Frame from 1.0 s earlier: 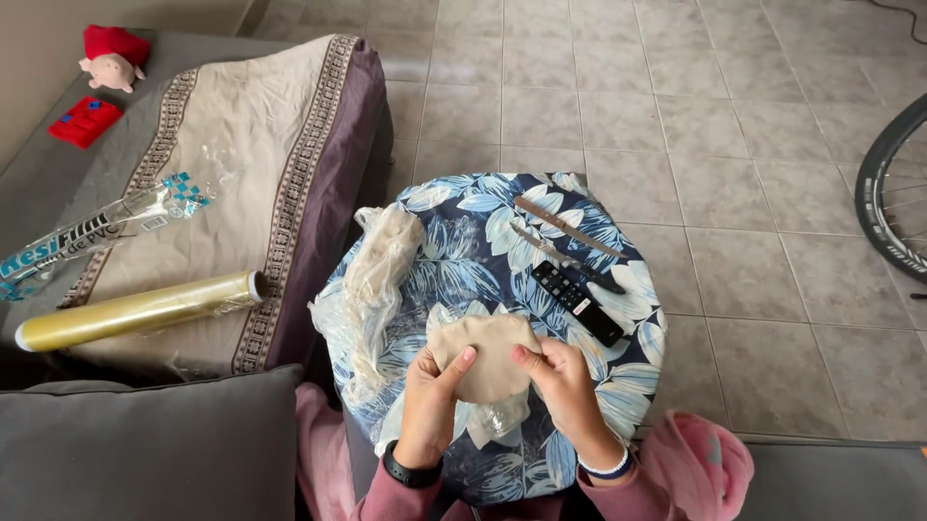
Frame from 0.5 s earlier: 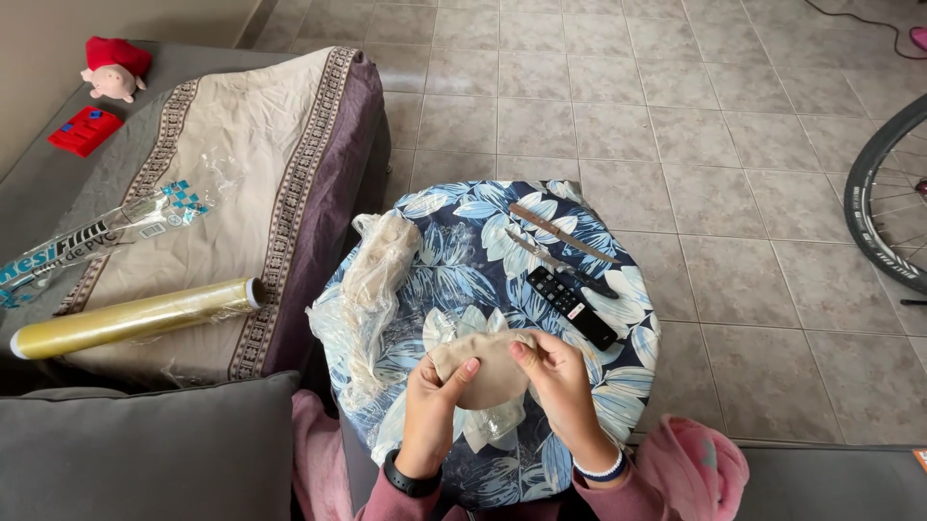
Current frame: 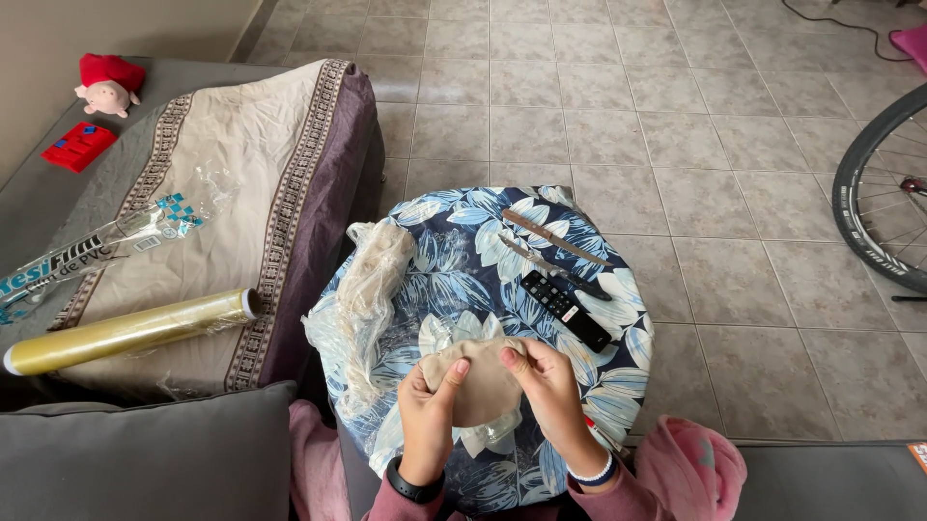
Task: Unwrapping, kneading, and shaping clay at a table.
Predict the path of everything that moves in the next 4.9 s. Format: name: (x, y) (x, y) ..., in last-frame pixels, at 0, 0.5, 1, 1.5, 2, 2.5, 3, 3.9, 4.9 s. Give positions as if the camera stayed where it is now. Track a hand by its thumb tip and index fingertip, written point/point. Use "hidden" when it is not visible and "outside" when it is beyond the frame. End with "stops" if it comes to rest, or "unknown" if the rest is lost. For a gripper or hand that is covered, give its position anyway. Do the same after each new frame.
flattened beige clay piece: (477, 381) (486, 379) (472, 371) (477, 375) (491, 355) (497, 355) (510, 356) (490, 367) (505, 367)
left hand: (460, 366)/(446, 388) (479, 377)/(471, 341) (445, 355)/(452, 351) (445, 356)/(455, 348) (462, 365)/(472, 351) (481, 377)/(487, 363) (479, 380)/(496, 394) (470, 398)/(476, 407) (506, 408)/(502, 417)
right hand: (502, 355)/(496, 350) (513, 351)/(505, 350) (499, 367)/(493, 362) (508, 361)/(506, 371) (523, 359)/(516, 366) (528, 362)/(519, 368) (540, 360)/(526, 364) (538, 359)/(542, 379) (551, 339)/(529, 350)

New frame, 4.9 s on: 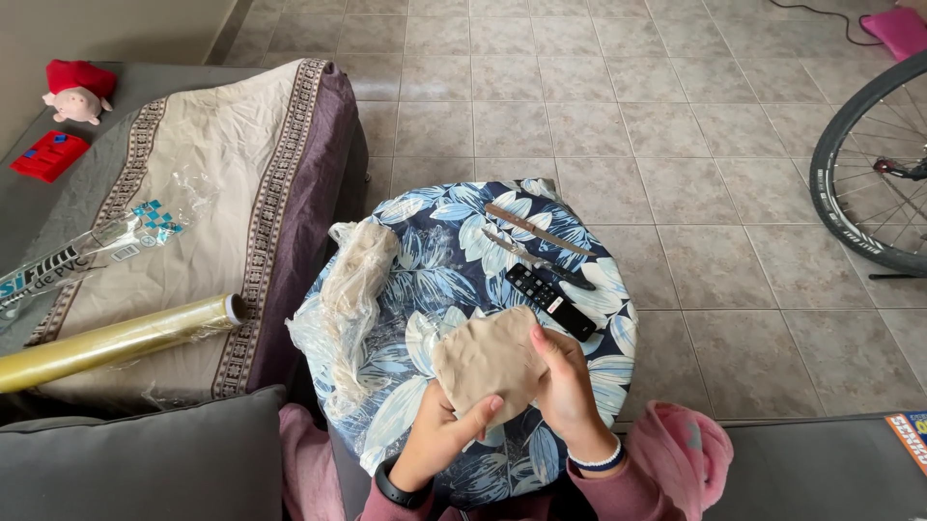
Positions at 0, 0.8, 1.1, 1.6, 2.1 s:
right hand: (535, 333)/(514, 345) (507, 331)/(483, 339) stops

